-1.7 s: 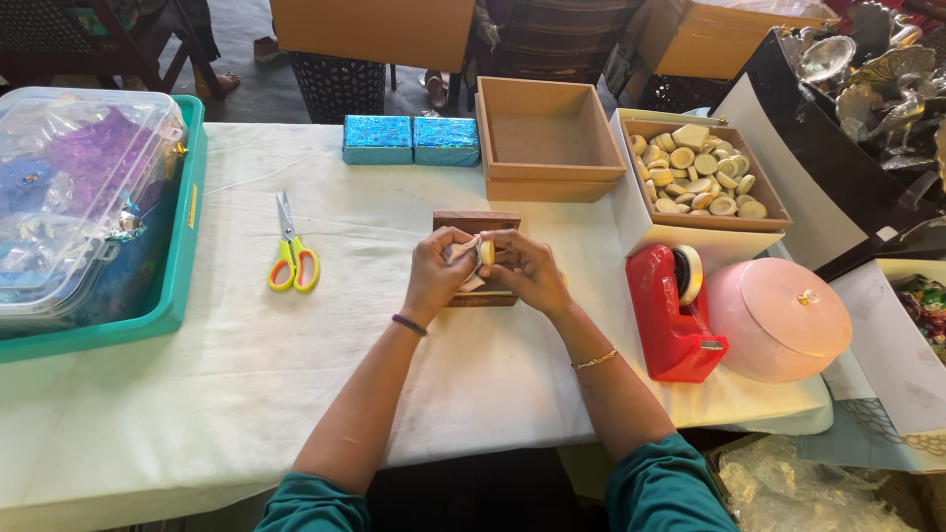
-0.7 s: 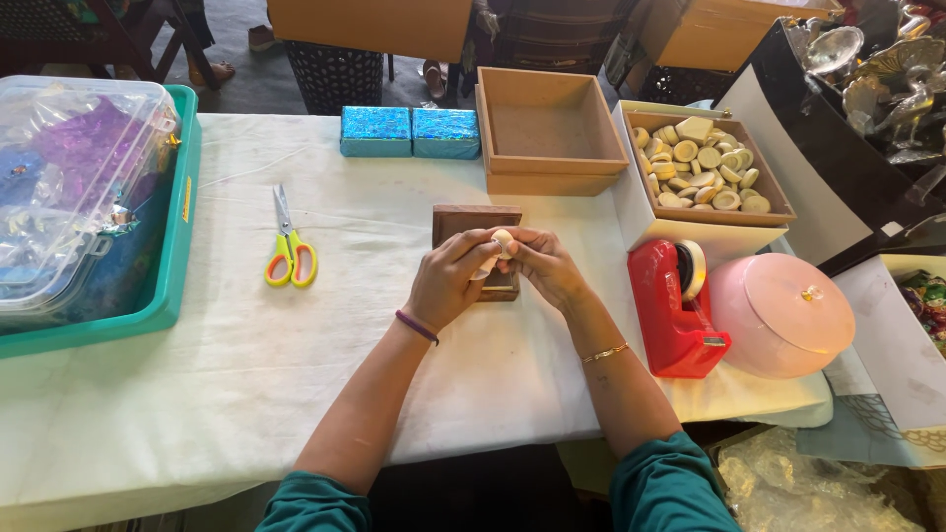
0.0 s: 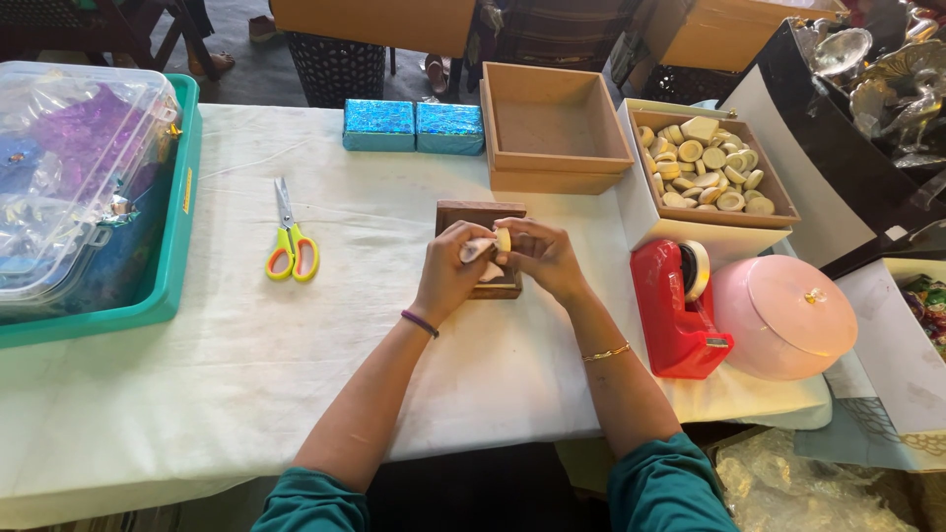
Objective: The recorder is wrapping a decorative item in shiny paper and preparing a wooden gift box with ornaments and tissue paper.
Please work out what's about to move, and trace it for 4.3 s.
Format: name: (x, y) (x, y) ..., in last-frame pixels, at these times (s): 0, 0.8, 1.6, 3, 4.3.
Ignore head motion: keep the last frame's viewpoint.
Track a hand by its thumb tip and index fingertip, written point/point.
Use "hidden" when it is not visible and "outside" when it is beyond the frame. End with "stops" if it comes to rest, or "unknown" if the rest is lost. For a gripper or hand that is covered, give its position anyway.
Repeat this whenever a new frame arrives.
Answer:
pale pink wiping cloth: (480, 256) (504, 260) (480, 250) stops
small round cream disc: (503, 241) hidden hidden (478, 258) hidden
left hand: (488, 250)/(490, 238) (504, 263)/(515, 240) (502, 245)/(488, 231) (468, 223)/(473, 238) (488, 235)/(474, 238)
right hand: (501, 256)/(497, 226) (499, 257)/(495, 229) (497, 255)/(496, 254) (497, 274)/(479, 246) (491, 275)/(479, 238)

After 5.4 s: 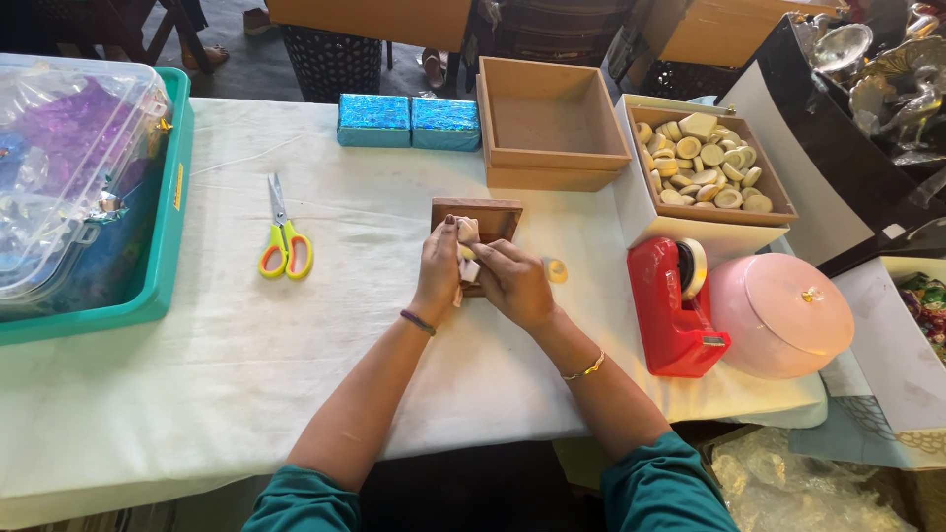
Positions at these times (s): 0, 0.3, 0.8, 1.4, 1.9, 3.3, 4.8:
pale pink wiping cloth: (466, 248) (477, 243) (470, 244) (414, 228) (421, 229) (506, 282) (491, 258)
small round cream disc: (467, 253) (472, 254) (482, 258) (465, 266) (459, 271) hidden hidden
small round cream disc: (556, 270) (556, 270) (556, 270) (556, 270) hidden (508, 231) (509, 236)
left hand: (448, 219)/(473, 231) (480, 229)/(474, 234) (475, 224)/(475, 232) (410, 195)/(420, 216) (413, 196)/(424, 211) (503, 261)/(512, 249) (487, 262)/(504, 238)
right hand: (485, 265)/(473, 244) (484, 273)/(483, 256) (479, 267)/(475, 241) (468, 264)/(473, 254) (509, 245)/(519, 238) (522, 230)/(497, 224) (520, 231)/(497, 234)

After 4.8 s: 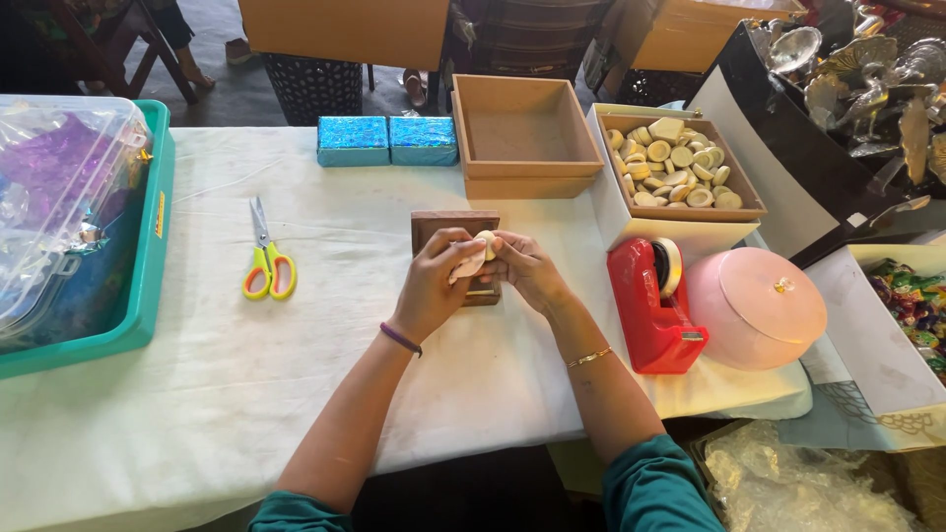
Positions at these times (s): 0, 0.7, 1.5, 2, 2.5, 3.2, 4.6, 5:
pale pink wiping cloth: (469, 265) (465, 264) (454, 283) (457, 280) (459, 273) (465, 261) (457, 275) (447, 248)
small round cream disc: (486, 242) (487, 251) (474, 254) (479, 257) (475, 249) hidden (461, 257) (458, 260)
left hand: (465, 269)/(479, 245) (470, 265)/(474, 247) (467, 263)/(468, 258) (470, 264)/(470, 258) (469, 258)/(468, 254) (462, 246)/(459, 244) (443, 239)/(464, 240) (449, 234)/(450, 245)
right hand: (496, 237)/(475, 241) (492, 261)/(480, 244) (477, 271)/(475, 236) (482, 275)/(476, 239) (479, 265)/(473, 232) (466, 277)/(459, 242) (465, 274)/(464, 235) (458, 271)/(454, 257)

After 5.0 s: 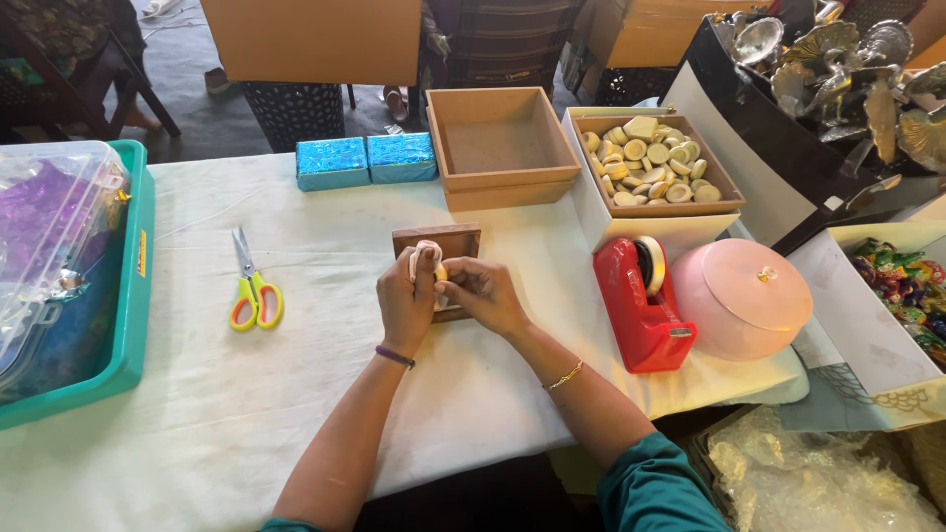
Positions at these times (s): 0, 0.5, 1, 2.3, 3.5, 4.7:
pale pink wiping cloth: (427, 263) (440, 275) (441, 261) (428, 269) (442, 291) (450, 294)
small round cream disc: (440, 273) (449, 264) hidden (454, 263) (460, 262) (464, 266)
left hand: (428, 249)/(431, 260) (435, 249)/(437, 235) (437, 267)/(438, 250) (442, 269)/(441, 251) (449, 274)/(451, 269) (451, 271)/(455, 261)
right hand: (440, 285)/(437, 271) (453, 271)/(455, 262) (452, 261)/(437, 241) (458, 276)/(445, 246) (465, 272)/(454, 255) (466, 284)/(460, 248)

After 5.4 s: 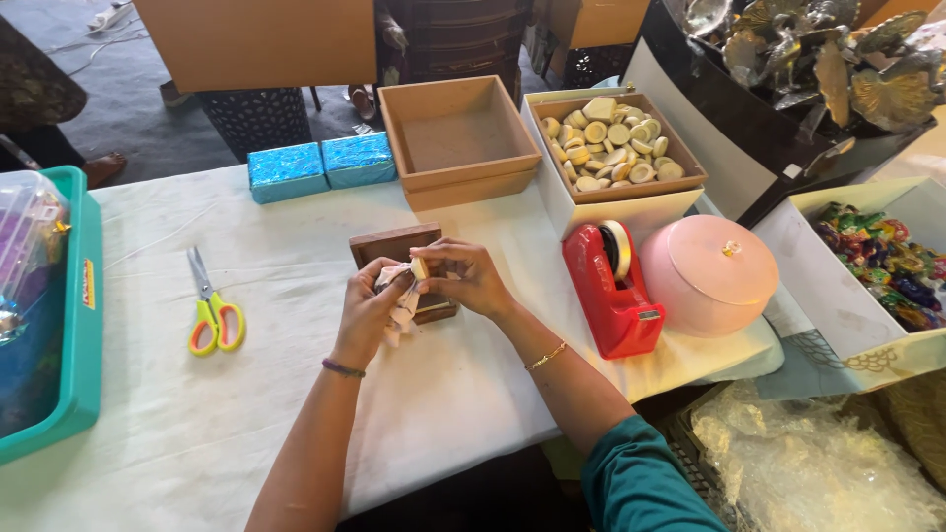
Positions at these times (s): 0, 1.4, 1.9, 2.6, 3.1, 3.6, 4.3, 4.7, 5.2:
pale pink wiping cloth: (401, 297) (398, 272) (399, 274) (404, 276) (387, 292) (388, 286) (409, 282) (397, 269) (384, 276)
small round cream disc: (418, 269) (420, 254) (435, 239) (415, 266) (399, 289) (405, 288) (415, 266) stops
left hand: (410, 273)/(408, 275) (406, 263)/(401, 259) (403, 265)/(393, 261) (415, 267)/(407, 253) (381, 256)/(394, 276) (390, 258)/(397, 260) (391, 265)/(416, 264) (394, 259)/(394, 233) (377, 257)/(405, 272)
right hand: (421, 284)/(411, 251) (423, 272)/(414, 240) (435, 248)/(434, 221) (414, 285)/(408, 273) (407, 300)/(398, 278) (413, 295)/(400, 277) (419, 269)/(410, 249) (417, 266)/(401, 249) (400, 291)/(386, 283)

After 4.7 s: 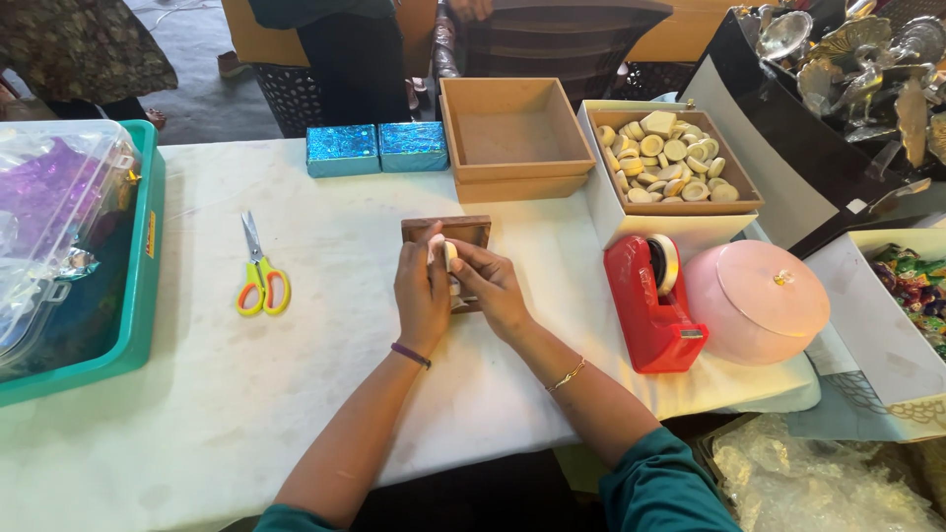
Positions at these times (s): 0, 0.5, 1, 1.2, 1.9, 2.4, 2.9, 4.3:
pale pink wiping cloth: (439, 260) (423, 266) (439, 278) (435, 275) (442, 271) (455, 259) (468, 270) (453, 282)
small round cream disc: (449, 256) (449, 262) (448, 268) (448, 270) (460, 247) (462, 246) (469, 256) (473, 256)
left hand: (437, 250)/(440, 225) (418, 247)/(442, 265) (442, 257)/(451, 257) (441, 258)/(446, 255) (445, 256)/(436, 232) (448, 265)/(449, 250) (459, 275)/(459, 269) (458, 269)/(460, 256)
right hand: (457, 260)/(442, 242) (437, 283)/(423, 274) (450, 275)/(435, 276) (449, 272)/(438, 272) (471, 250)/(465, 244) (471, 256)/(457, 236) (477, 262)/(460, 260) (473, 264)/(464, 248)

